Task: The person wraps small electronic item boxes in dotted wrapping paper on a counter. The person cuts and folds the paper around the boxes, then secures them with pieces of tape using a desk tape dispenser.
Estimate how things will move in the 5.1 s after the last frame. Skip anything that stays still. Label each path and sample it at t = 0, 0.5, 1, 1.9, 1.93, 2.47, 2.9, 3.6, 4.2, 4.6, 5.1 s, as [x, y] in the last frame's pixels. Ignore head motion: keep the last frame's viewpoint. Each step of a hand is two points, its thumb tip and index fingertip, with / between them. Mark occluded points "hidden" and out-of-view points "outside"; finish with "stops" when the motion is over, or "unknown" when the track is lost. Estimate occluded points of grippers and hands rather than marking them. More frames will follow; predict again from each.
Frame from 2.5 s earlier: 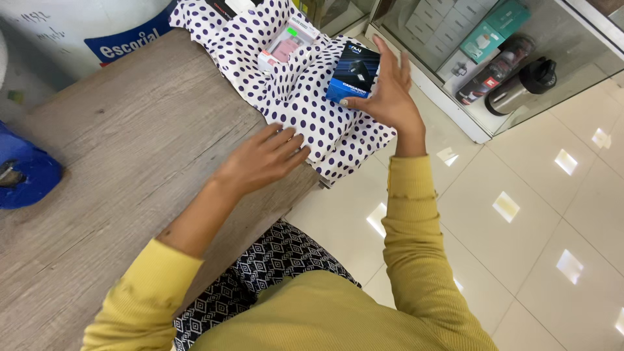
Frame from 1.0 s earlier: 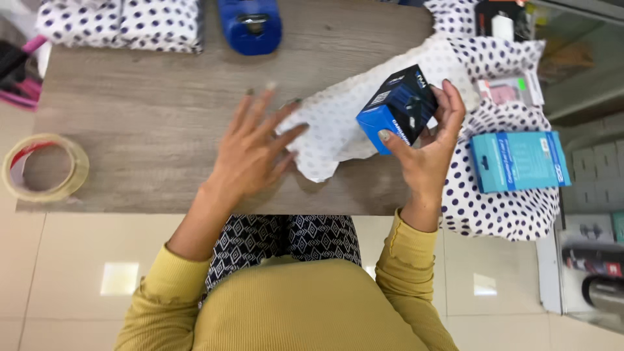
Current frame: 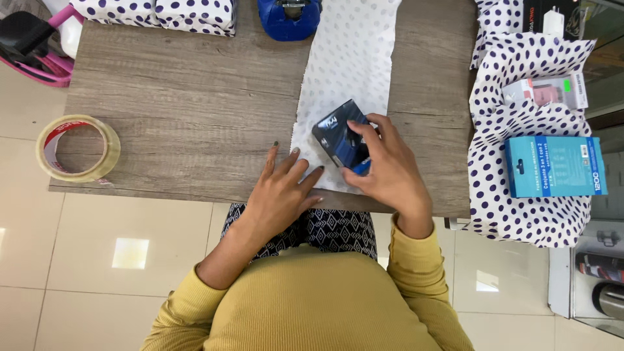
black and blue charger box: [344, 137] [349, 140] [351, 141] [357, 155] [356, 154] [353, 168] [356, 164] [356, 159] [354, 158] [353, 149] [353, 149]
polka dot wrapping paper sheet: [348, 78] [347, 96] [351, 95] [355, 100] [355, 99] [367, 116] [359, 119] [356, 120] [363, 107] [359, 103] [354, 102]
left hand: [322, 197]/[320, 171] [313, 193]/[313, 179] [311, 179]/[305, 179] [313, 173]/[310, 176] [313, 173]/[311, 175] [327, 213]/[342, 154] [310, 187]/[314, 143] [309, 242]/[337, 169] [329, 183]/[320, 182] [328, 166]/[318, 161] [324, 159]/[314, 161]
right hand: [343, 173]/[349, 124] [354, 173]/[361, 116] [370, 187]/[378, 189] [385, 170]/[388, 172] [384, 170]/[387, 171] [386, 166]/[389, 165] [365, 197]/[385, 147] [373, 250]/[384, 190] [381, 182]/[388, 188] [381, 173]/[389, 182] [382, 167]/[389, 178]

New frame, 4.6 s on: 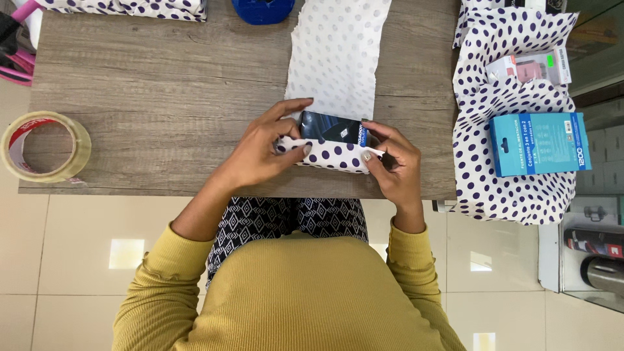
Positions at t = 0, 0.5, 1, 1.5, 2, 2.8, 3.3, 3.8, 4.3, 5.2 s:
polka dot wrapping paper sheet: [335, 83] [330, 82] [328, 81] [331, 77] [351, 98] [330, 160] [342, 130] [336, 133] [325, 132] [318, 141]
left hand: [307, 150]/[298, 146] [303, 144]/[293, 146] [306, 147]/[319, 142] [310, 149]/[272, 66] [306, 145]/[271, 64] [311, 142]/[312, 129] [317, 119]/[319, 104] [310, 127]/[318, 117] [305, 114]/[311, 104] [293, 128]/[307, 133]
right hand: [363, 155]/[372, 164] [364, 149]/[372, 160] [365, 150]/[372, 160] [359, 80]/[375, 68] [398, 91]/[397, 78] [352, 159]/[350, 131] [357, 127]/[356, 105] [356, 135]/[357, 113] [352, 120]/[349, 111] [339, 169]/[339, 136]

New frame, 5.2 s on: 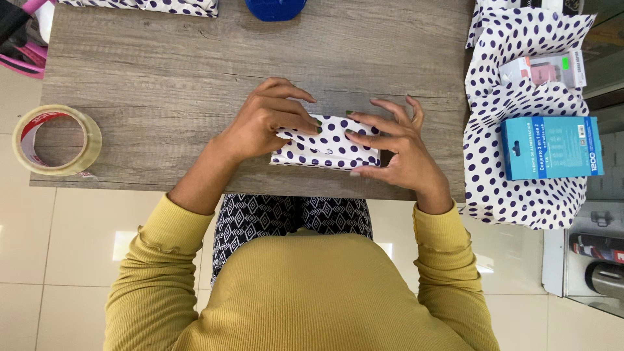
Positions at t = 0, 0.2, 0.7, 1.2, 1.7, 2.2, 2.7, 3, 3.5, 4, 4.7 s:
polka dot wrapping paper sheet: [327, 142] [331, 141] [320, 130] [295, 118] [250, 78] [250, 76] [251, 76] [254, 73] stops
blue desk tape dispenser: [275, 9] [275, 9] [275, 9] [275, 9] outside outside outside outside outside outside outside
left hand: [301, 129]/[316, 134] [308, 147]/[315, 142] [320, 184]/[316, 163] [302, 134]/[301, 93] [262, 87]/[242, 52] [265, 86]/[243, 56] [263, 85]/[242, 56] [267, 83]/[251, 49] stops
right hand: [347, 171]/[348, 137] [351, 163]/[352, 150] [345, 129]/[347, 127] [323, 85]/[327, 75] outside outside outside/[283, 7] outside/[271, 7] outside/[271, 5] outside/[274, 19] outside/[274, 23]

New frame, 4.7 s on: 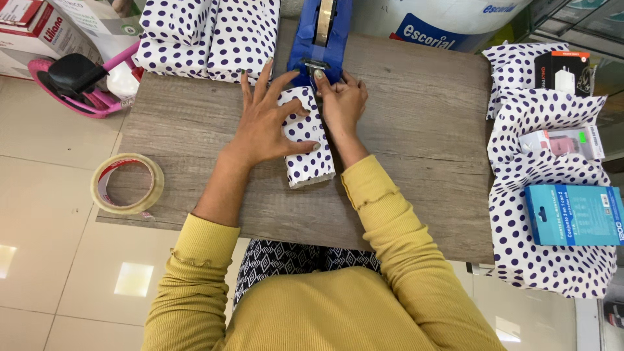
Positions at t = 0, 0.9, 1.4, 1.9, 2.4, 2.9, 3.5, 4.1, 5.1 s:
polka dot wrapping paper sheet: [306, 137] [318, 140] [341, 173] [344, 178] [344, 181] [346, 184] stops
blue desk tape dispenser: [320, 37] [322, 38] [334, 49] stops
left hand: [317, 146]/[302, 122] [328, 153]/[319, 124] [351, 189]/[350, 160] [352, 197]/[356, 165] [352, 200]/[357, 168] [352, 199]/[358, 173] stops
right hand: [318, 73]/[320, 96] [336, 74]/[337, 95] [369, 102]/[370, 125] [386, 93]/[366, 114] [395, 89]/[369, 116] [388, 115]/[391, 111] [372, 136]/[370, 122] [372, 132]/[377, 117] [369, 136]/[370, 120]

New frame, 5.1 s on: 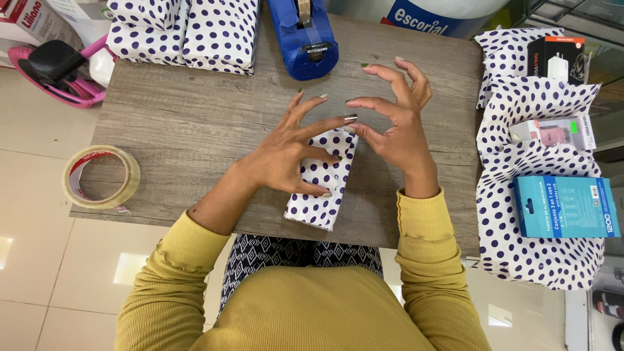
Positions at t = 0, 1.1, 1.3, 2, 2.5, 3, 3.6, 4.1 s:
polka dot wrapping paper sheet: [323, 178] [324, 173] [328, 171] [327, 173] [327, 172] [327, 173] [326, 172] [328, 153]
left hand: [329, 192]/[336, 166] [324, 195]/[338, 160] [326, 198]/[345, 157] [327, 198]/[342, 157] [326, 198]/[341, 158] [325, 198]/[343, 158] [325, 197]/[347, 141] [319, 163]/[318, 153]
right hand: [344, 124]/[347, 107] [397, 136]/[404, 137] [375, 157]/[378, 156] [344, 162]/[350, 161] [347, 159]/[363, 143] [344, 169]/[361, 147] [361, 149]/[363, 125] [376, 170]/[370, 159]

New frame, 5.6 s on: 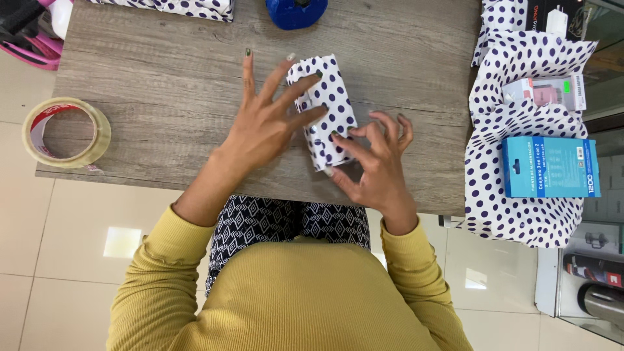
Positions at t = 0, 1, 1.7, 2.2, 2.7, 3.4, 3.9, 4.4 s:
polka dot wrapping paper sheet: [325, 112] [353, 108] [319, 75] [318, 75] [330, 61] [384, 72] [346, 117] [346, 122]
left hand: [309, 123]/[328, 110] [323, 132]/[312, 92] [300, 66]/[278, 56] [303, 66]/[279, 53] [308, 69]/[300, 64] [298, 109]/[230, 38] [330, 130]/[314, 76] [331, 131]/[311, 93]
right hand: [326, 170]/[333, 139] [358, 130]/[411, 97] [336, 104]/[343, 82] [337, 110]/[345, 84] [314, 125]/[371, 63] [398, 98]/[488, 50] [364, 134]/[406, 97] [356, 149]/[394, 103]

